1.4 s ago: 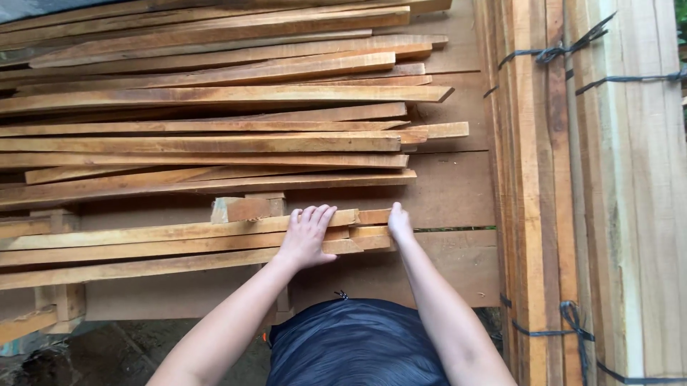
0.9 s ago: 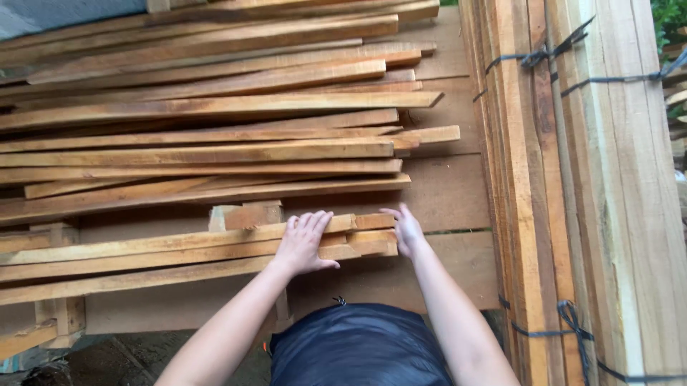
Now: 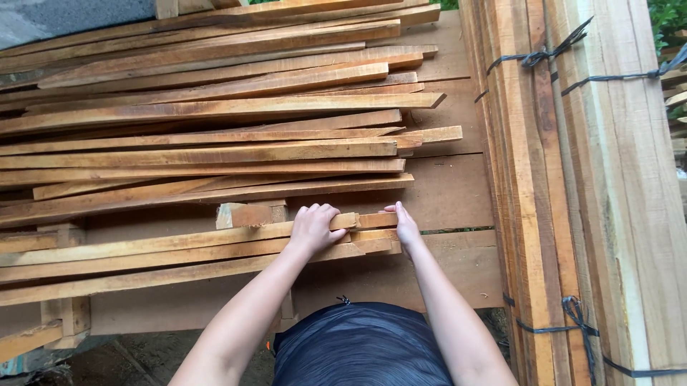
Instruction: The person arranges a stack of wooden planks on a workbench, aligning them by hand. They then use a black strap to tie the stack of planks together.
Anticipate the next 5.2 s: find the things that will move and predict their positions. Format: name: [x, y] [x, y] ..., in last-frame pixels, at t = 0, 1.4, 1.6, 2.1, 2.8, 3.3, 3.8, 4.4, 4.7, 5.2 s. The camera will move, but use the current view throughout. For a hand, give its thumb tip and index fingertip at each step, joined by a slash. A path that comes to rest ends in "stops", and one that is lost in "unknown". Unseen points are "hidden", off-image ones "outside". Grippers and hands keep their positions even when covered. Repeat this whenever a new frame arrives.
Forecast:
pale yellow wooden plank: [174, 241] [198, 239] [201, 241] [193, 240] [193, 240] [193, 240] [193, 240] [195, 242] [193, 241] [202, 243]
orange-brown wooden plank: [161, 258] [161, 258] [161, 258] [161, 258] [131, 277] [133, 278] [160, 270] [166, 265] stops
left hand: [344, 231]/[338, 214] [371, 229]/[372, 210] [371, 230]/[373, 210] [346, 216]/[348, 205] [302, 266]/[309, 238] [316, 261]/[313, 221] [335, 265]/[327, 210] [338, 248]/[333, 231] [338, 265]/[334, 220] [337, 268]/[342, 226]
right hand: [399, 203]/[385, 208] [393, 193]/[382, 205] [399, 189]/[384, 204] [417, 209]/[410, 213] [345, 233]/[353, 233] [338, 237]/[350, 235] [393, 229]/[398, 223] [399, 199]/[378, 204] [400, 198]/[377, 203] [391, 244]/[391, 243]

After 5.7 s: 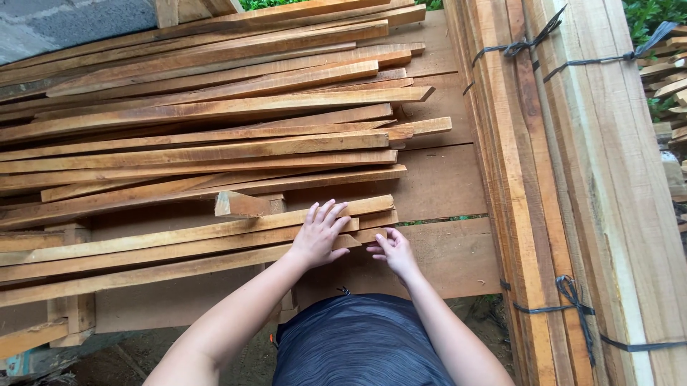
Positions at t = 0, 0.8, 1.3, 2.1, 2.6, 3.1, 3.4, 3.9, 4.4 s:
orange-brown wooden plank: [172, 252] [173, 254] [174, 252] [196, 248] [193, 249] [192, 242] [192, 243] [190, 249] [188, 249]
long wooden plank with pointed ends: [156, 271] [161, 289] stops
dark-streaked brown wooden plank: hidden [182, 271] [184, 270] [204, 266] stops
left hand: [344, 253]/[346, 218] [350, 234]/[345, 222] [353, 235]/[347, 221] [388, 231]/[384, 215] [377, 213]/[373, 198] [381, 230]/[371, 191] [378, 229]/[367, 193] [357, 258]/[353, 207] [350, 251]/[352, 204]
right hand: [378, 235]/[379, 230] [378, 232]/[377, 234] [388, 229]/[387, 230] [416, 227]/[416, 228] [397, 175]/[377, 187] [384, 185]/[374, 194] [402, 176]/[391, 186] [411, 213]/[401, 224] [418, 205]/[403, 207]

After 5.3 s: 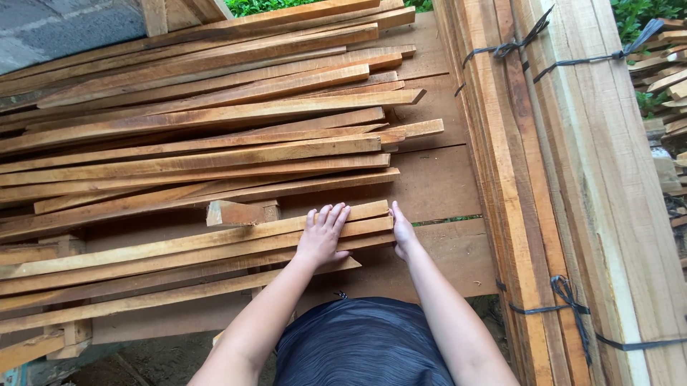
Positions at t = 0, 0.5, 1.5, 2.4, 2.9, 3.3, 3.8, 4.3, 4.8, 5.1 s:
pale yellow wooden plank: [199, 240] [199, 240] [199, 240] [168, 242] [167, 245] [160, 247] [125, 261] stops
orange-brown wooden plank: [182, 257] [179, 260] [147, 266] [123, 265] [133, 264] [137, 264] [122, 272] stops
long wooden plank with pointed ends: [161, 297] [161, 297] [161, 297] [161, 297] [161, 297] [161, 297] [161, 294] [153, 296] [155, 284] [160, 285]
dark-streaked brown wooden plank: [188, 273] [196, 266] [196, 266] [196, 266] [184, 270] [170, 272] [123, 287] [123, 287] hidden hidden
left hand: [344, 255]/[346, 207] [346, 256]/[343, 202] [191, 284]/[181, 241] [147, 286]/[130, 236] [144, 283]/[137, 238] [145, 281]/[137, 239] [130, 316]/[122, 292] [114, 318]/[105, 304] [110, 310]/[115, 296] [125, 305]/[133, 292]
right hand: [400, 203]/[386, 209] [425, 209]/[422, 206] [287, 233]/[297, 217] [158, 289]/[154, 235] [183, 282]/[157, 237] [184, 283]/[160, 238] [161, 312]/[158, 294] [146, 317]/[139, 305] [158, 303]/[152, 290] [162, 300]/[143, 285]

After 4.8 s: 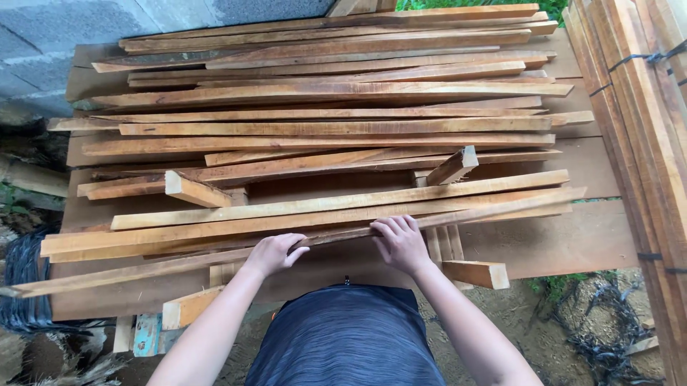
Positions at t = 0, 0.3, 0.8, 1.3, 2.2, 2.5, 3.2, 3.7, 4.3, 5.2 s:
left hand: [304, 250]/[303, 238] [322, 245]/[318, 237] [297, 248]/[298, 229] [298, 242]/[297, 225] [299, 253]/[297, 232] [304, 257]/[292, 244] [300, 240]/[297, 221] stops
right hand: [374, 237]/[372, 223] [361, 240]/[356, 220] [368, 237]/[363, 219] [365, 234]/[362, 217] [367, 247]/[368, 227] [342, 248]/[359, 238] [352, 232]/[353, 215] stops

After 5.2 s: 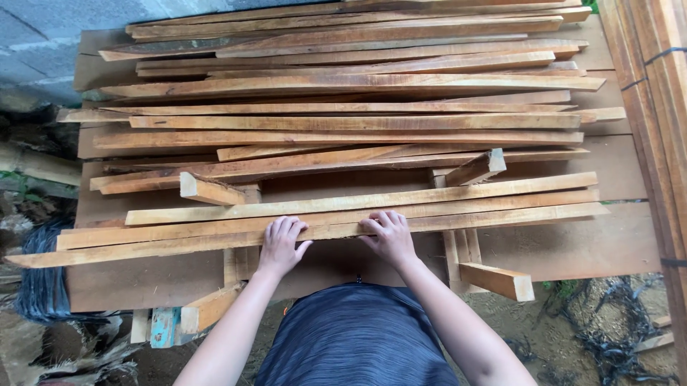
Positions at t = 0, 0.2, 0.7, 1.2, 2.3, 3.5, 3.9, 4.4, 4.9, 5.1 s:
pale yellow wooden plank: [362, 200] [362, 200] [358, 199] [345, 200] [334, 196] [299, 199] [296, 197] [305, 197] [297, 195] [288, 191]
orange-brown wooden plank: [333, 218] [333, 218] [326, 213] [315, 212] [306, 206] [251, 216] [240, 213] [250, 213] [237, 210] [225, 206]
long wooden plank with pointed ends: [319, 233] [318, 231] [313, 231] [303, 233] [297, 227] [252, 232] [244, 228] [252, 229] [239, 226] [225, 222]
left hand: [309, 244]/[305, 227] [313, 244]/[308, 206] [310, 246]/[317, 197] [297, 211]/[310, 231] [293, 224]/[309, 226] [166, 219]/[190, 235] [169, 231]/[192, 234] [163, 235]/[178, 236] [158, 228]/[175, 230] [147, 224]/[167, 230]
right hand: [362, 238]/[362, 222] [361, 238]/[360, 204] [363, 244]/[352, 191] [332, 218]/[353, 205] [335, 208]/[343, 196] [149, 221]/[201, 210] [133, 216]/[184, 212] [145, 218]/[185, 216] [132, 209]/[176, 210] [107, 213]/[168, 204]

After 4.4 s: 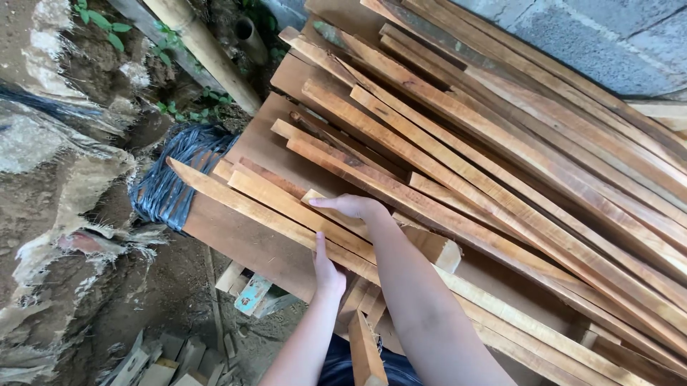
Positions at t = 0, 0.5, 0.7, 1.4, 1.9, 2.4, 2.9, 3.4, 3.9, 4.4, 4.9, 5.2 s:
pale yellow wooden plank: [472, 294] [465, 287] [462, 279] [509, 340] [511, 338] [534, 353] [544, 358] [543, 355] [494, 337] [477, 325] [489, 331] [504, 344]
orange-brown wooden plank: [440, 295] [433, 286] [431, 279] [515, 370] [506, 360] [527, 368] [530, 366] [511, 353] [465, 337] [447, 325] [459, 332] [472, 343]
long wooden plank with pointed ends: [419, 300] [413, 292] [410, 285] [486, 370] [485, 368] [505, 373] [513, 374] [491, 359] [443, 342] [427, 332] [437, 336] [450, 347]
left hand: [319, 229]/[319, 229] [318, 218]/[319, 220] [316, 211]/[314, 216] [471, 351]/[471, 326] [547, 374]/[537, 341] [589, 372]/[540, 359] outside/[535, 358] [525, 381]/outside [435, 312]/[420, 305] [438, 309]/[420, 306] [443, 307]/[418, 306] outside/[477, 376]
right hand: [313, 200]/[330, 209] [316, 191]/[334, 204] [307, 192]/[337, 199] [477, 379]/[468, 374] outside outside outside outside [470, 345]/[468, 318] [463, 337]/[460, 316] [468, 336]/[472, 308] [507, 354]/[520, 340]

